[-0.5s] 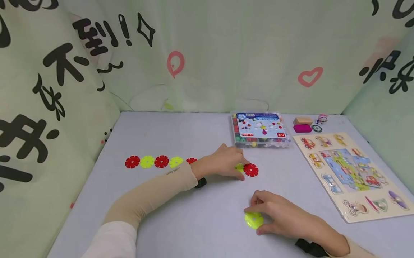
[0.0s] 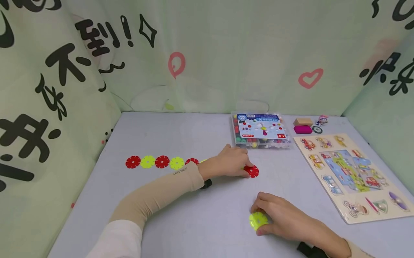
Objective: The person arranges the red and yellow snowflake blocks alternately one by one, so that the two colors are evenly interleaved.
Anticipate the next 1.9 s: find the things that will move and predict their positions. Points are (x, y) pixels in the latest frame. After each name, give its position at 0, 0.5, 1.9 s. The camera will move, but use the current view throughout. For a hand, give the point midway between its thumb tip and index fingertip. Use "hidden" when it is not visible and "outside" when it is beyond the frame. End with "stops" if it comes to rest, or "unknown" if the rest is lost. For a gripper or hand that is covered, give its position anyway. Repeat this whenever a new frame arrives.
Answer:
yellow snowflake block: (259, 221) (261, 227) (266, 172)
right hand: (257, 222) (258, 228) (266, 172)

